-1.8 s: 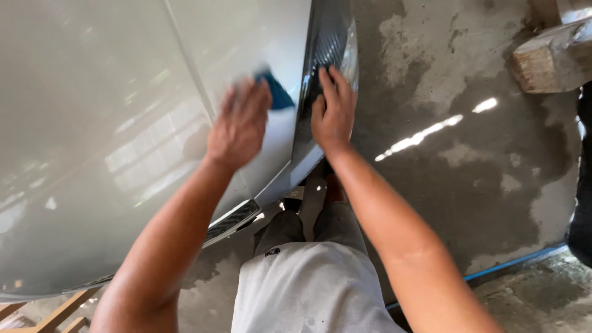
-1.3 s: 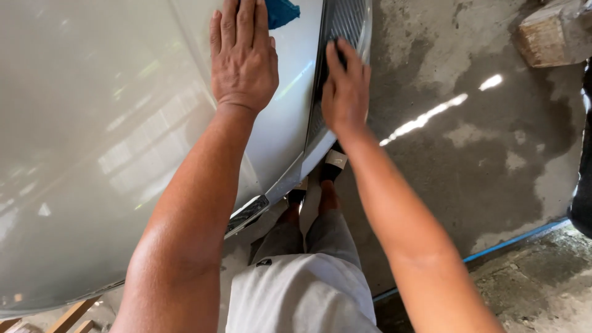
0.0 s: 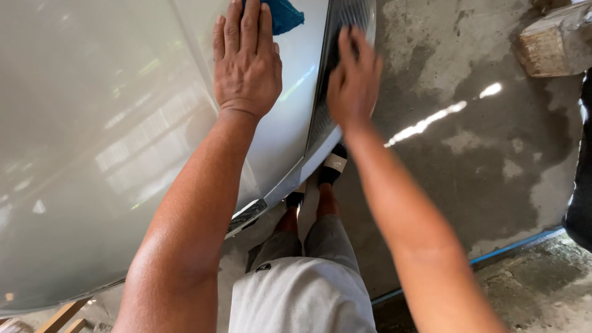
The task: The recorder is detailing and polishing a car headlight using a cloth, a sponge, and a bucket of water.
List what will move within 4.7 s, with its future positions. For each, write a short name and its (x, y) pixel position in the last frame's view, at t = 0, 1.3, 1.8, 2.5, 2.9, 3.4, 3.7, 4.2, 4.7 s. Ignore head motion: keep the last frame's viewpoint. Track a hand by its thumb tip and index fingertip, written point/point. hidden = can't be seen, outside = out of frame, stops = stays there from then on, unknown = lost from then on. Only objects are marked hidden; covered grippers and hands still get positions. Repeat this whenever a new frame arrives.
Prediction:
dark grey sanding sponge: (352, 46) (325, 104) (339, 60) (332, 96) outside outside (333, 87) (345, 28) outside
right hand: (344, 69)/(343, 32) (325, 130)/(319, 99) (339, 83)/(336, 46) (330, 123)/(324, 89) (347, 29)/outside (346, 24)/outside (329, 114)/(324, 78) (339, 64)/(336, 13) (349, 4)/outside

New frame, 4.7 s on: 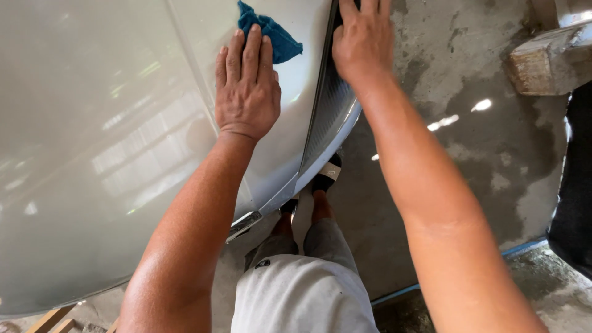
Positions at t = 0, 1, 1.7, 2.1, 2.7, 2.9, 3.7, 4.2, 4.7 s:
blue cloth: (274, 37) (274, 38) (273, 37) (272, 37) (274, 36) (276, 39) (271, 44) (346, 104) (370, 60)
dark grey sanding sponge: (352, 7) (349, 15) (347, 36) (321, 139) (324, 140) (347, 78) (327, 145) (360, 125) (396, 142)
right hand: (345, 31)/outside (343, 47)/(337, 1) (341, 63)/(340, 22) (315, 158)/(313, 130) (317, 155)/(317, 129) (347, 96)/(344, 64) (330, 140)/(342, 119) (364, 111)/(366, 97) (401, 132)/(400, 120)

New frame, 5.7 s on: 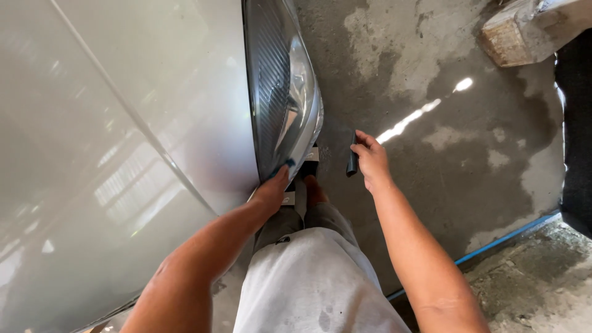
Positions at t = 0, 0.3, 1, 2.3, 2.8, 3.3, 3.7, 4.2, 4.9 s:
blue cloth: (290, 165) (289, 127) (220, 80) (207, 22) stops
dark grey sanding sponge: (353, 155) (343, 167) (289, 109) (282, 35) (277, 20) (278, 31) (279, 52) (277, 45) outside
left hand: (271, 197)/(273, 184) (268, 165)/(280, 151) (220, 113)/(215, 82) (218, 57)/(205, 20) (222, 59)/(207, 22) stops
right hand: (354, 145)/(355, 131) (344, 159)/(345, 146) (286, 116)/(286, 91) (286, 53)/(275, 23) (289, 36)/(275, 4) (287, 49)/(272, 16) (287, 76)/(270, 44) (284, 69)/(265, 35) (279, 22)/outside

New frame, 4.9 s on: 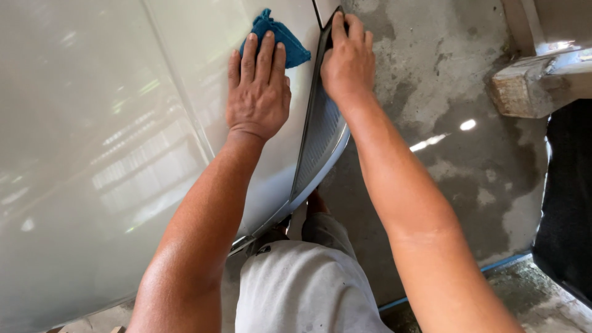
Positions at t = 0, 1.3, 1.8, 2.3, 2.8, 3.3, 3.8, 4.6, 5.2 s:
blue cloth: (279, 43) (281, 44) (280, 42) (279, 43) (281, 41) (281, 41) (281, 41) (285, 38) (349, 84)
dark grey sanding sponge: (339, 28) (332, 53) (328, 76) (318, 129) (318, 134) (321, 105) (323, 99) (320, 141) (398, 177)
left hand: (285, 80)/(280, 44) (285, 79)/(279, 43) (286, 80)/(279, 43) (285, 80)/(279, 43) (286, 79)/(280, 41) (285, 77)/(279, 41) (286, 77)/(279, 41) (296, 83)/(290, 44) (339, 119)/(354, 93)
right hand: (339, 51)/(341, 14) (334, 77)/(324, 43) (329, 105)/(322, 66) (320, 154)/(314, 121) (320, 159)/(312, 126) (320, 132)/(316, 97) (324, 125)/(318, 91) (323, 164)/(315, 134) (398, 173)/(395, 151)

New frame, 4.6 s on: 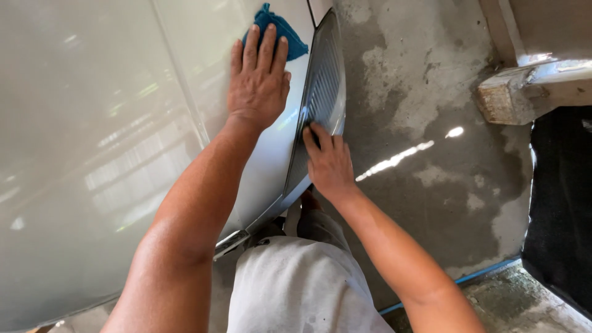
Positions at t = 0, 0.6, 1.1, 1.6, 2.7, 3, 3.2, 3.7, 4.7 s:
blue cloth: (279, 35) (340, 82) (329, 120) (305, 176) (414, 152) (479, 99) (494, 80) (411, 28) (264, 42)
dark grey sanding sponge: (312, 135) (387, 174) (381, 156) (378, 170) (409, 171) (438, 115) (423, 108) (353, 91) (338, 98)
left hand: (290, 78)/(284, 41) (330, 115)/(345, 91) (314, 158)/(331, 136) (294, 185)/(299, 170) (409, 169)/(416, 169) (438, 109)/(442, 111) (421, 102)/(426, 104) (354, 86)/(359, 85) (334, 101)/(338, 95)
right hand: (315, 157)/(307, 128) (387, 169)/(385, 148) (381, 155)/(375, 133) (393, 158)/(376, 138) (416, 158)/(402, 149) (489, 96)/(474, 96) (506, 67)/(501, 61) (426, 9)/(414, 2) (325, 54)/(283, 72)

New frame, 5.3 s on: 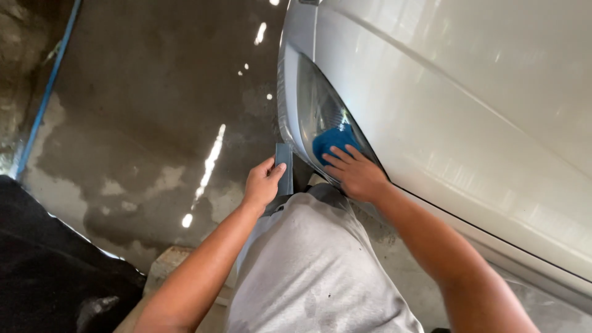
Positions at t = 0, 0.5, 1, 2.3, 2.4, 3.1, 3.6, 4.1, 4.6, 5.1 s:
blue cloth: (336, 146) (377, 66) (366, 66) (360, 61) stops
dark grey sanding sponge: (284, 168) (325, 147) (340, 125) (313, 95) (329, 108) (338, 116) (337, 125) (334, 105) (312, 71) (311, 67)
left hand: (284, 165)/(285, 159) (325, 144)/(314, 133) (340, 140)/(338, 124) (334, 97)/(308, 95) (356, 125)/(325, 112) (364, 134)/(342, 114) (364, 136)/(338, 119) (359, 121)/(335, 104) (331, 77)/(312, 72) (333, 71)/(311, 67)
right hand: (344, 179)/(328, 162) (374, 95)/(363, 71) (347, 103)/(348, 71) (350, 93)/(345, 70) (350, 92)/(345, 69) (353, 91)/(345, 69) stops

